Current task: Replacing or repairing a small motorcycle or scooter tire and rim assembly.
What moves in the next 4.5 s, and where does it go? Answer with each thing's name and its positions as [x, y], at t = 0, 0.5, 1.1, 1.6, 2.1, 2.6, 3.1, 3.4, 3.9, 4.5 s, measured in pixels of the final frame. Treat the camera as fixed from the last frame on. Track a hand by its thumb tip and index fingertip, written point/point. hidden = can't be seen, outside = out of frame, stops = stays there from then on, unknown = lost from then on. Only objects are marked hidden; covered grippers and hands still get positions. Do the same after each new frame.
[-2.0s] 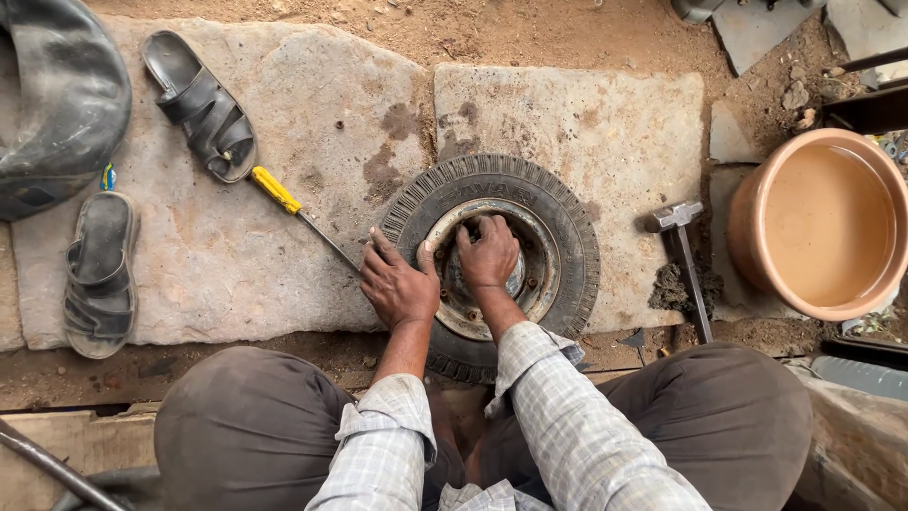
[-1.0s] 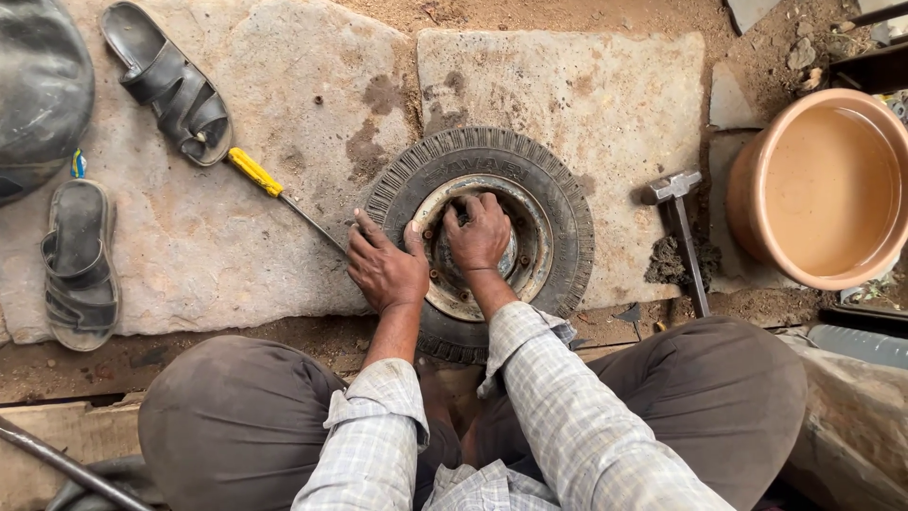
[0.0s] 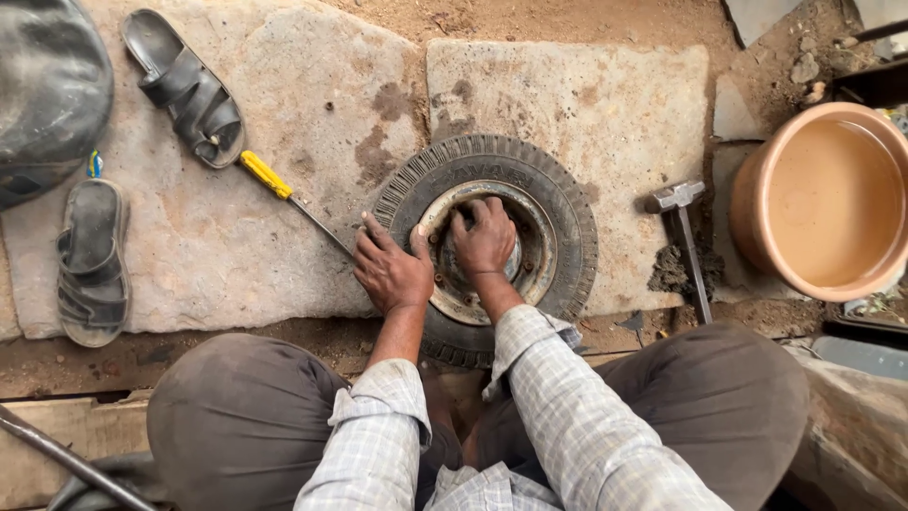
small tire on metal rim: [482, 251] [482, 251] [463, 220] [490, 260] stops
metal cross socket wrench: hidden hidden hidden hidden [664, 446] [669, 444] [800, 289] [701, 238] [567, 229] [533, 280]
left hand: [414, 230]/[362, 215] [410, 224]/[351, 216] [401, 240]/[356, 263] [556, 276]/[568, 240] [434, 238]/[416, 217] [433, 240]/[415, 229] [503, 226]/[481, 196] [492, 200]/[468, 176] [598, 254]/[570, 245] [545, 315]/[534, 278]
right hand: [453, 211]/[466, 210] [682, 166]/[703, 160] [533, 227]/[549, 247] [562, 259]/[595, 220] [719, 440]/[723, 430] [638, 417]/[640, 407] [769, 286]/[785, 266] [722, 207]/[694, 236] [562, 233]/[568, 234] [506, 289]/[511, 275]

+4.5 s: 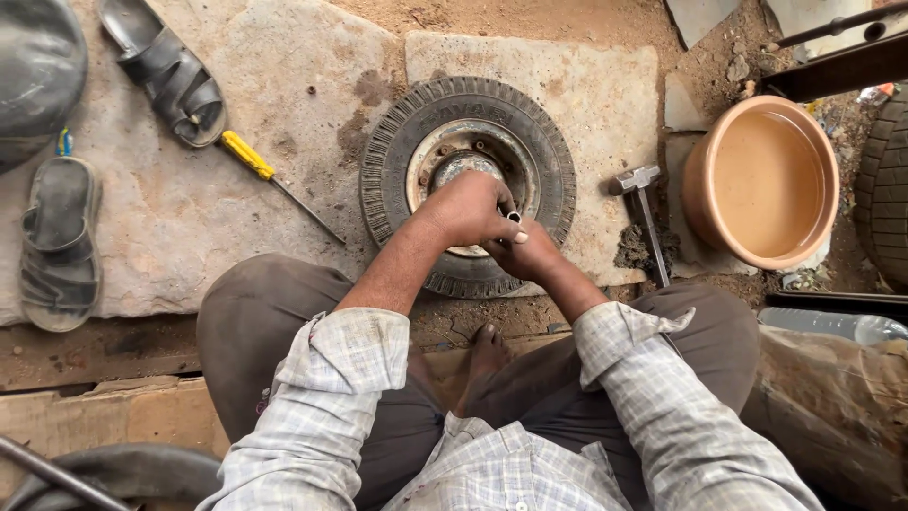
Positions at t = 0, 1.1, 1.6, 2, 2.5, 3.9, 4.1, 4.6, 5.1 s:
metal cross socket wrench: [505, 216] [499, 228] [474, 231] [486, 219] [464, 277] [458, 268] [456, 255] [469, 254] [496, 276]
left hand: [517, 241]/[506, 214] [519, 223]/[497, 242] [426, 205]/[386, 204] [452, 219]/[484, 244] [472, 203]/[455, 203] [468, 149]/[461, 149] [417, 170]/[412, 191] [418, 196]/[407, 203] [472, 204]/[466, 211]
right hand: [482, 242]/[486, 231] [486, 234]/[477, 187] [454, 242]/[457, 214] [471, 237]/[492, 202] [463, 292]/[473, 295] [454, 286]/[467, 279] [475, 240]/[449, 182] [453, 258]/[482, 256] [468, 286]/[470, 273]

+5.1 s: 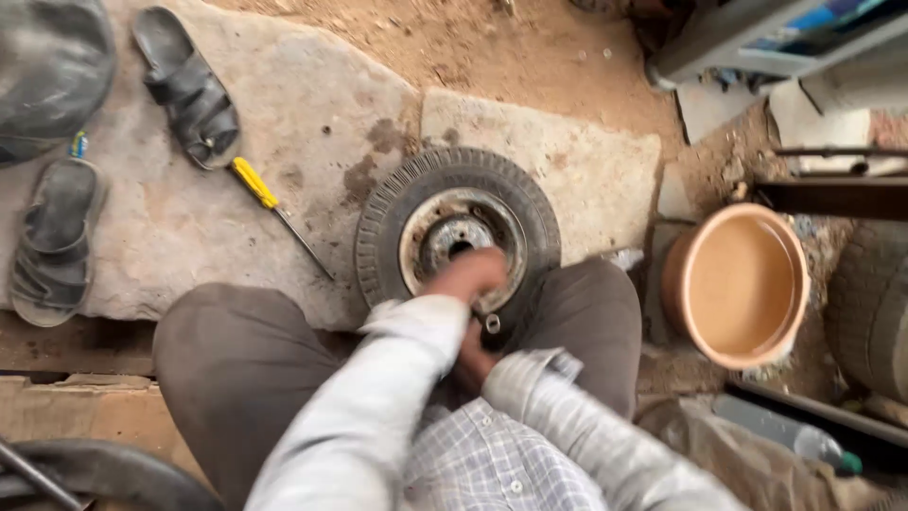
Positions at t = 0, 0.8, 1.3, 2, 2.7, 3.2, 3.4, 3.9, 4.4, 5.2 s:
metal cross socket wrench: [485, 315] [453, 325] [446, 312] [459, 296] [465, 303] [455, 291] [483, 326] [499, 313] [474, 297] [457, 311]
left hand: [476, 245]/[468, 248] [440, 275]/[409, 285] [425, 216]/[413, 230] [486, 226]/[478, 221] [444, 257]/[425, 271] [443, 203]/[434, 204] [526, 237]/[508, 244] [501, 251]/[488, 253] [452, 283]/[437, 287] [427, 275]/[413, 284]
right hand: [455, 315]/[459, 301] [438, 316]/[454, 328] [431, 318]/[448, 327] [461, 317]/[463, 292] [447, 306]/[471, 294] [437, 300]/[433, 292] [446, 327]/[436, 311] [474, 301]/[475, 305] [455, 307]/[453, 293] [460, 311]/[459, 307]

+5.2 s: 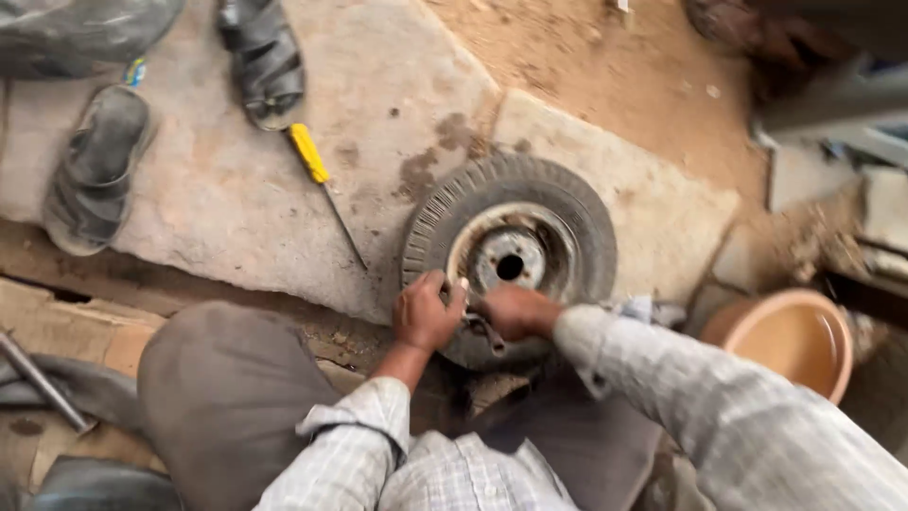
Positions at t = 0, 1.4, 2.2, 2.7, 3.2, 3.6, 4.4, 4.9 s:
metal cross socket wrench: [482, 324] [500, 310] [582, 254] [602, 238] [581, 236] [580, 244] [583, 267] [592, 250]
left hand: [461, 282]/[444, 287] [507, 259]/[494, 246] [566, 250]/[564, 231] [622, 249]/[617, 229] [630, 250]/[618, 238] [631, 263]/[621, 255] [630, 279]/[586, 256] [628, 267]/[588, 252]
right hand: [485, 324]/[483, 318] [473, 300]/[483, 299] [557, 256]/[560, 245] [592, 245]/[580, 231] [593, 235]/[576, 231] [562, 256]/[571, 241] [582, 238]/[582, 194] [589, 249]/[601, 182]

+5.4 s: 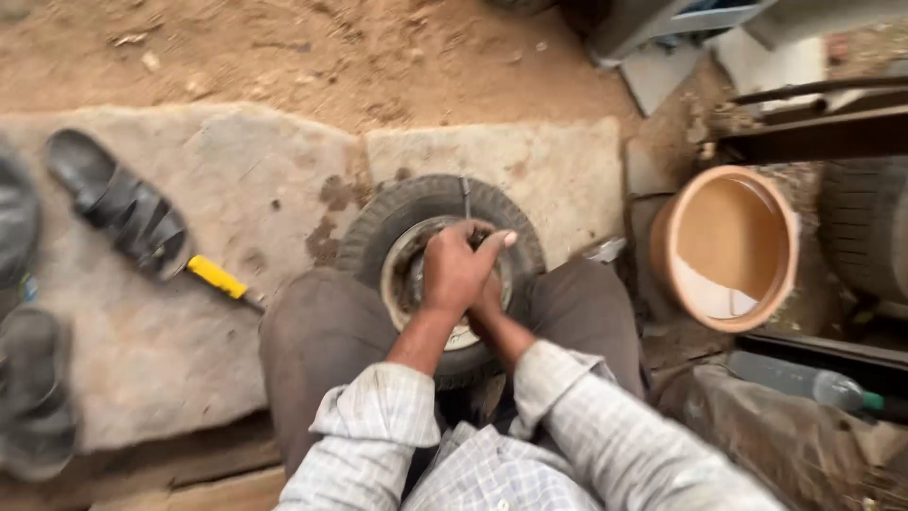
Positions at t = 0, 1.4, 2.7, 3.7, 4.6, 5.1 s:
metal cross socket wrench: [471, 234] [491, 240] [484, 228] [486, 232] [485, 258] [485, 234]
left hand: [515, 236]/[494, 232] [516, 218]/[519, 213] [463, 243]/[479, 287] [472, 213]/[498, 236] [453, 171]/[451, 183] [496, 181]/[486, 171]
right hand: [470, 257]/[473, 238] [449, 290]/[457, 302] [471, 239]/[478, 191] [478, 231]/[443, 210] [464, 277]/[477, 286] [468, 236]/[466, 259]

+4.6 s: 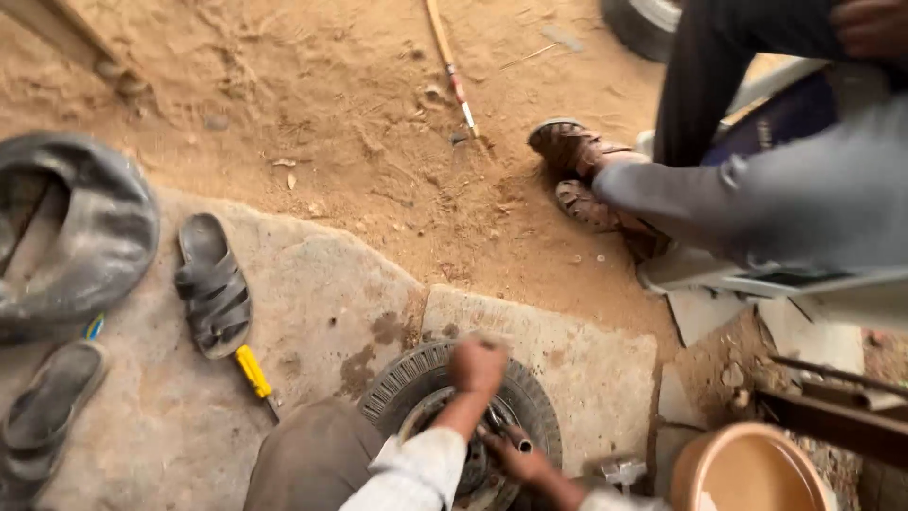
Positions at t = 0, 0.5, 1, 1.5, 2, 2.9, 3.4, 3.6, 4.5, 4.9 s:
metal cross socket wrench: [508, 430] [514, 405] [538, 426] [523, 430] [515, 430] [514, 428] [531, 426] [521, 436] [463, 448] [462, 444]
left hand: [503, 342]/[497, 350] [538, 361]/[530, 347] [504, 406]/[505, 400] [492, 448]/[489, 433] [482, 410]/[473, 412] [478, 365]/[473, 374] [505, 402]/[482, 413] [477, 390]/[466, 389] [496, 482]/[492, 466] [477, 475]/[476, 462]
right hand: [481, 440]/[491, 454] [496, 400]/[487, 421] [527, 425]/[529, 410] [519, 436]/[514, 425] [509, 456]/[538, 429] [499, 438]/[538, 439] [510, 434]/[512, 419] [504, 436]/[504, 425] [468, 403]/[455, 406] [461, 463]/[466, 413]

